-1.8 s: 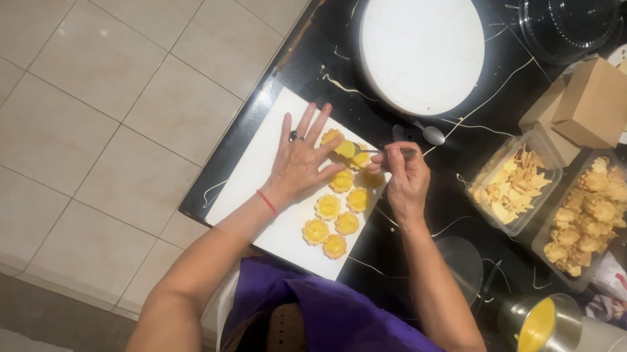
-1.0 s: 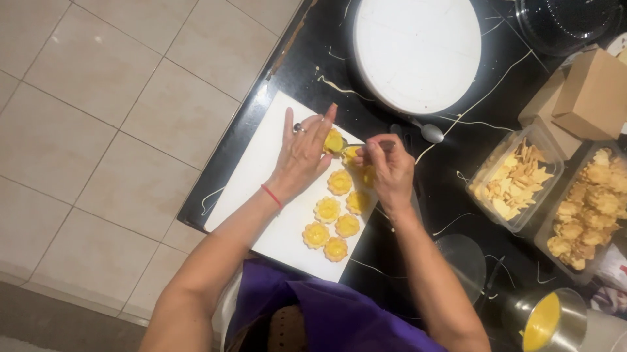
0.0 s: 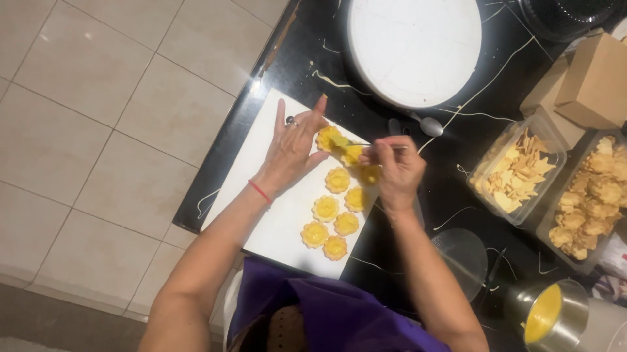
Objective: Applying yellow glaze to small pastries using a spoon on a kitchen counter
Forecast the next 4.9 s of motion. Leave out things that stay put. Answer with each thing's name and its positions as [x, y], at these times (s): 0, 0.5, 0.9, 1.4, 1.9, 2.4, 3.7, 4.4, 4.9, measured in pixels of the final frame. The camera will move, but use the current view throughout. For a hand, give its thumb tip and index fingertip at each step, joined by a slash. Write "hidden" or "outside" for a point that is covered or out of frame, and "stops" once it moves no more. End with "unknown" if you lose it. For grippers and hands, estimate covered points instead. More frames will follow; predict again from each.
metal spoon coated in yellow glaze: [362, 145] [391, 137] [619, 322] [544, 331] [543, 340] outside [369, 206] [349, 186] [342, 184]
small fluted pastry shell: hidden hidden hidden hidden hidden [576, 239] [309, 174] [302, 170] [307, 168]
left hand: [328, 149]/[328, 96] [328, 150]/[322, 96] [372, 180]/[370, 122] [498, 313]/[520, 265] [507, 319]/[528, 273] [564, 222]/[619, 216] [314, 189]/[301, 168] [329, 198]/[319, 165] [309, 187]/[309, 145]
right hand: [378, 141]/[377, 143] [399, 142]/[402, 143] outside [540, 337]/[537, 328] outside outside [393, 212]/[391, 203] [365, 187]/[362, 187] [351, 187]/[351, 187]

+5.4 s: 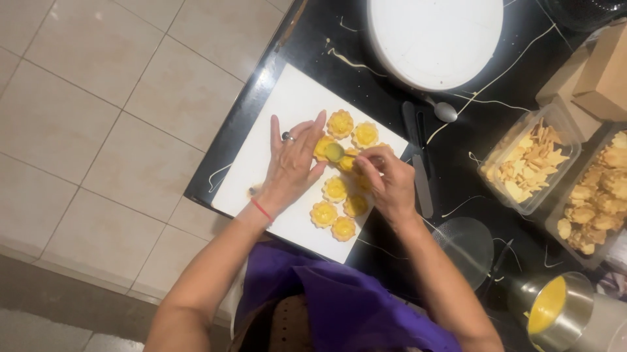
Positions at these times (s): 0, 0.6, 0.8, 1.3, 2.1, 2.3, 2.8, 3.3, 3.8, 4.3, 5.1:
metal spoon coated in yellow glaze: [354, 156] [372, 147] [513, 203] [567, 336] [558, 343] [551, 334] [524, 351] [578, 306] [436, 245] [351, 191] [350, 192]
small fluted pastry shell: hidden hidden hidden hidden hidden hidden hidden [385, 170] [319, 183] [312, 178] [318, 183]
left hand: [324, 160]/[327, 113] [328, 163]/[316, 111] [334, 164]/[318, 124] [508, 300]/[529, 246] [515, 300]/[530, 256] [574, 254]/outside [610, 222]/outside [369, 160]/[396, 131] [303, 183]/[321, 177] [341, 240]/[343, 191] [319, 199]/[319, 167]
right hand: [356, 158]/[358, 157] [391, 154]/[388, 151] [553, 227]/[551, 223] [563, 347]/[559, 342] outside [559, 342]/[552, 333] outside [619, 331]/[594, 318] [470, 257]/[465, 249] [371, 190]/[366, 191] [361, 195]/[360, 195]

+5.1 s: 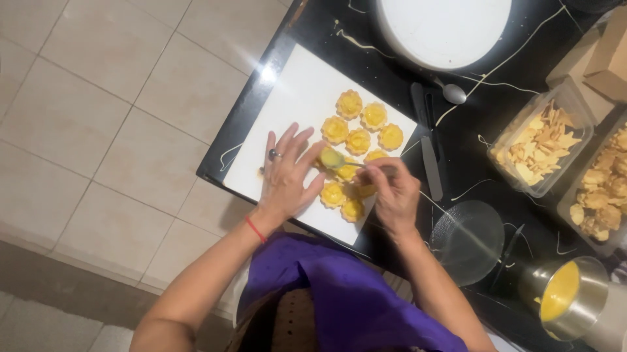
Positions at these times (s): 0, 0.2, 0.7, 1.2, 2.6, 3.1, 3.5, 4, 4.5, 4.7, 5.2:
metal spoon coated in yellow glaze: [355, 164] [361, 160] [359, 149] [425, 163] [573, 310] [587, 330] [561, 310] [541, 278] [386, 210] [348, 191] [336, 187]
small fluted pastry shell: [584, 216] [584, 216] [584, 216] [584, 216] [584, 216] [571, 212] [594, 212] [324, 183] [307, 182] stops
left hand: [324, 175]/[324, 143] [322, 171]/[316, 127] [317, 166]/[314, 122] [318, 168]/[308, 121] [561, 248]/[599, 222] [564, 201]/[608, 179] [589, 199]/outside [312, 184]/[286, 141] [316, 200]/[293, 168] [349, 235]/[337, 187] [344, 225]/[324, 185]
right hand: [366, 167]/[365, 168] [380, 160]/[376, 161] [378, 145]/[371, 148] [464, 173]/[452, 167] [590, 327]/[582, 318] [605, 348]/[594, 339] [576, 325]/[562, 314] [579, 286]/[571, 289] [412, 213]/[407, 205] [360, 192]/[361, 188] [351, 184]/[351, 184]

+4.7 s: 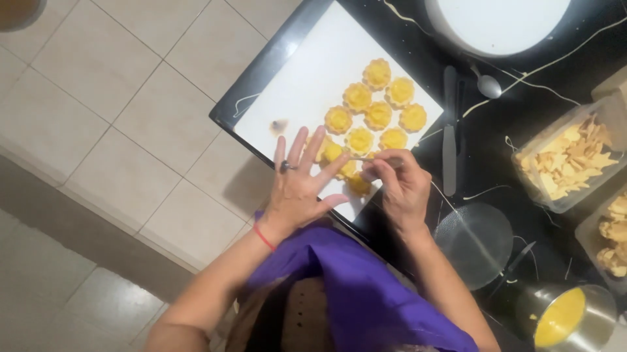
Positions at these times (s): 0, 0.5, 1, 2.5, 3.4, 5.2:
metal spoon coated in yellow glaze: [360, 157] [348, 151] [348, 163] outside outside outside
left hand: [352, 205]/[350, 154] [349, 194]/[337, 151] [327, 163]/[324, 143] [362, 179]/[356, 136] [519, 320]/[514, 269] outside
right hand: [373, 159]/[373, 157] [365, 151]/[364, 151] [356, 169]/[359, 167] outside outside outside

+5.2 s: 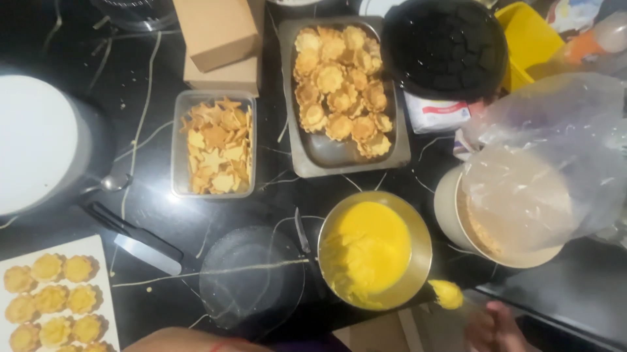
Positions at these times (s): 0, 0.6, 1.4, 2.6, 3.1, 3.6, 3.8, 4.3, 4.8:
metal spoon coated in yellow glaze: [464, 305] [499, 343] [134, 308] outside outside outside outside outside [122, 265]
small fluted pastry shell: [312, 117] [315, 117] outside outside outside outside outside outside [1, 291]
left hand: outside/[461, 350] [302, 98]/[307, 67] outside outside outside [2, 299]/outside [1, 299]/outside outside outside
right hand: [497, 307]/[497, 316] [536, 348]/outside [138, 300]/[150, 294] outside outside outside outside outside [112, 295]/[139, 280]

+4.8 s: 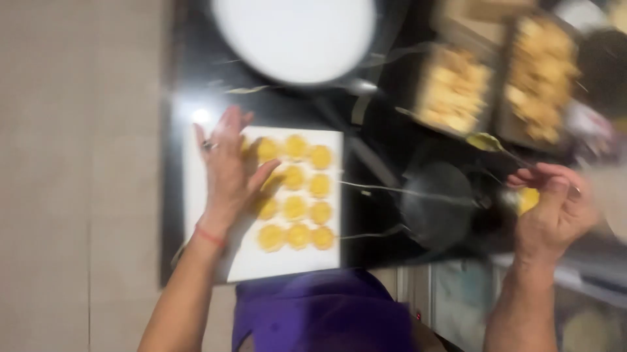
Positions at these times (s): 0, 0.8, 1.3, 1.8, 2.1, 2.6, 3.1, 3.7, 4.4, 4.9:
metal spoon coated in yellow glaze: [511, 157] [544, 226] [559, 239] [565, 262] [567, 226] [386, 196] [267, 179] [267, 176] [255, 185] [252, 174]
small fluted pastry shell: hidden [542, 102] [542, 102] [528, 101] [476, 118] [231, 187] [233, 182] [233, 182] [231, 185] [231, 179]
left hand: [283, 162]/[241, 114] [511, 236]/[484, 197] [514, 191]/[520, 153] [514, 99]/[552, 79] [459, 131]/[478, 94] [242, 201]/[237, 185] [269, 228]/[249, 185] [255, 204]/[234, 176] [238, 201]/[214, 166] [237, 194]/[204, 157]
right hand: [557, 175]/[542, 171] [543, 236]/[538, 230] [584, 251]/[570, 246] [603, 280]/[593, 274] [585, 243]/[599, 239] [419, 187]/[415, 186] [289, 169]/[286, 169] [288, 166]/[286, 167] [271, 180]/[272, 183] [271, 168]/[270, 171]

